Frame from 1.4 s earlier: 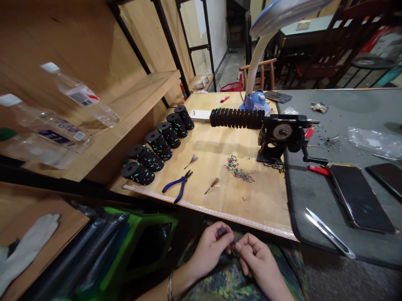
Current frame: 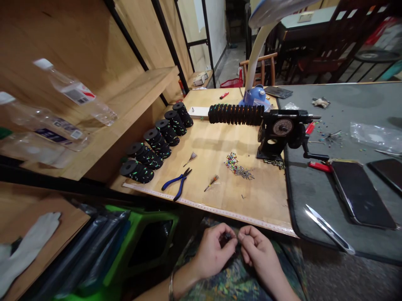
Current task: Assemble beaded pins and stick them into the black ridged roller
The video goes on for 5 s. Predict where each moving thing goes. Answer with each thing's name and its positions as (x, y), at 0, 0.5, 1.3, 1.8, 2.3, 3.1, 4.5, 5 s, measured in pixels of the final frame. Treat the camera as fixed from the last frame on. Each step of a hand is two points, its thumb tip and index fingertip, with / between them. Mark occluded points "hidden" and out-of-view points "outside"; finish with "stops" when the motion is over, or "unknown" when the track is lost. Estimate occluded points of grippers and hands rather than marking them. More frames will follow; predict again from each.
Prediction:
white-stemmed pin bundle: (227, 237) (226, 238) (228, 240) (224, 238) (224, 237) (211, 223) hidden (200, 172)
left hand: (235, 239)/(235, 241) (236, 239)/(235, 241) (240, 239)/(236, 241) (233, 243)/(234, 241) (235, 238)/(236, 241) (217, 214)/(221, 215) (198, 184)/(202, 177) (213, 185)/(217, 178)
right hand: (238, 230)/(238, 237) (237, 231)/(239, 239) (239, 227)/(241, 237) (242, 229)/(241, 236) (240, 233)/(240, 240) (246, 234)/(248, 242) (244, 223)/(244, 231) (248, 221)/(247, 228)

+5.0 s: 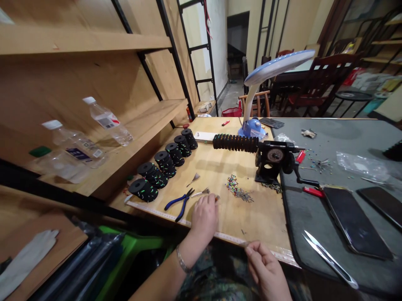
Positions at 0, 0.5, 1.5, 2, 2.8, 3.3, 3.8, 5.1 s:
orange-beaded pin bundle: (217, 198) (222, 237) (229, 254) (225, 256) (222, 256) (223, 258) (227, 264) (223, 266)
left hand: (214, 206)/(218, 200) (232, 241)/(227, 242) (238, 258)/(229, 259) (238, 258)/(232, 262) (233, 256)/(228, 259) (230, 259)/(229, 263) (232, 265)/(232, 269) (233, 272)/(231, 270)
right hand: (248, 245)/(247, 255) (243, 248)/(243, 258) (234, 252)/(234, 261) (236, 252)/(236, 263) (233, 261)/(237, 278) (235, 258)/(239, 274) (237, 254)/(236, 263) (244, 254)/(243, 263)

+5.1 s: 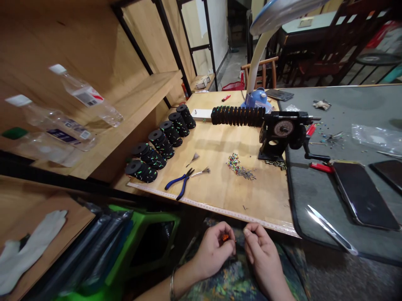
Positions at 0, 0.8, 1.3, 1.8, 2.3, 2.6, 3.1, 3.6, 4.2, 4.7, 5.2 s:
white-stemmed pin bundle: (202, 172) (202, 172) (202, 172) (202, 172) (202, 172) (202, 172) (202, 172) (205, 166) (229, 246) (228, 241) (232, 241)
orange-beaded pin bundle: (225, 237) (222, 223) (207, 211) (219, 223) (221, 216) (219, 193) (212, 190) stops
left hand: (235, 242)/(233, 241) (229, 222)/(232, 225) (220, 212)/(221, 215) (236, 225)/(234, 232) (229, 215)/(230, 219) (219, 193)/(219, 182) (199, 169)/(205, 166) (202, 167)/(205, 169) (237, 233)/(228, 237) (240, 238)/(231, 240) (242, 237)/(234, 234)
right hand: (245, 228)/(245, 234) (237, 243)/(240, 250) (246, 233)/(247, 244) (241, 239)/(238, 237) (240, 229)/(242, 240) (249, 225)/(248, 233) (249, 226)/(247, 233) (250, 228)/(249, 235) (238, 232)/(239, 241) (235, 231)/(237, 239) (237, 230)/(239, 238)

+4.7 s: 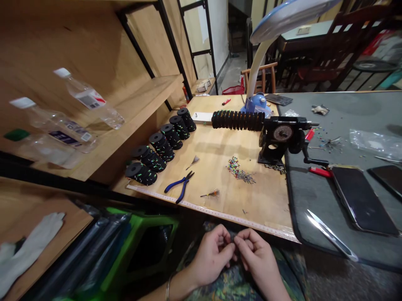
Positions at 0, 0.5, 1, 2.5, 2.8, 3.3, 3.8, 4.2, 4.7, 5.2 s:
white-stemmed pin bundle: (227, 246) (232, 245) (225, 236) (225, 238) (226, 240) (226, 242) (224, 235) (220, 229) (216, 237) (218, 232)
left hand: (240, 243)/(230, 245) (241, 241)/(234, 238) (236, 235)/(230, 239) (235, 236)/(230, 242) (236, 245)/(234, 243) (233, 247)/(234, 247) (232, 238)/(233, 243) (226, 228)/(229, 229) (227, 229)/(229, 231) (235, 232)/(231, 239)
right hand: (235, 236)/(237, 243) (237, 234)/(239, 243) (235, 240)/(238, 254) (241, 234)/(243, 245) (242, 234)/(243, 245) (242, 234)/(243, 245) (234, 244)/(238, 253) (237, 250)/(241, 255) (242, 237)/(244, 245) (241, 238)/(242, 247)

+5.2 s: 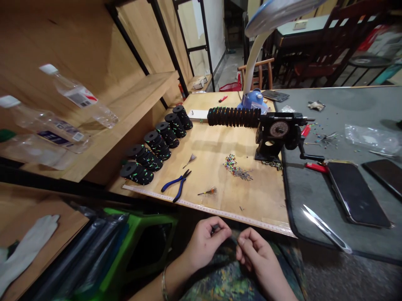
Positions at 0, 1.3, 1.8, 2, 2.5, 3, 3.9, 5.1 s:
white-stemmed pin bundle: (215, 230) (225, 248) (228, 248) (228, 248) (228, 243) (223, 237) (224, 239) (224, 243)
left hand: (232, 229)/(229, 236) (235, 236)/(228, 237) (241, 241)/(230, 242) (243, 241)/(231, 242) (240, 234)/(232, 238) (235, 232)/(231, 237) (232, 237)/(233, 244) (233, 246)/(234, 248)

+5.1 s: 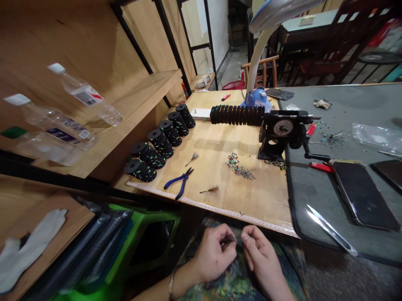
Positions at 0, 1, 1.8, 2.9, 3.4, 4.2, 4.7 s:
white-stemmed pin bundle: (225, 241) (212, 217) (222, 229) hidden (210, 170) stops
small metal pin: hidden hidden hidden hidden hidden (251, 207) (241, 209)
left hand: (235, 244)/(236, 246) (216, 214)/(220, 217) (237, 228)/(237, 236) (221, 169)/(219, 170) (268, 164)/(271, 165) (259, 205)/(255, 205) (242, 206)/(240, 207)
right hand: (242, 231)/(242, 239) (238, 248)/(245, 258) (240, 240)/(239, 244) unknown

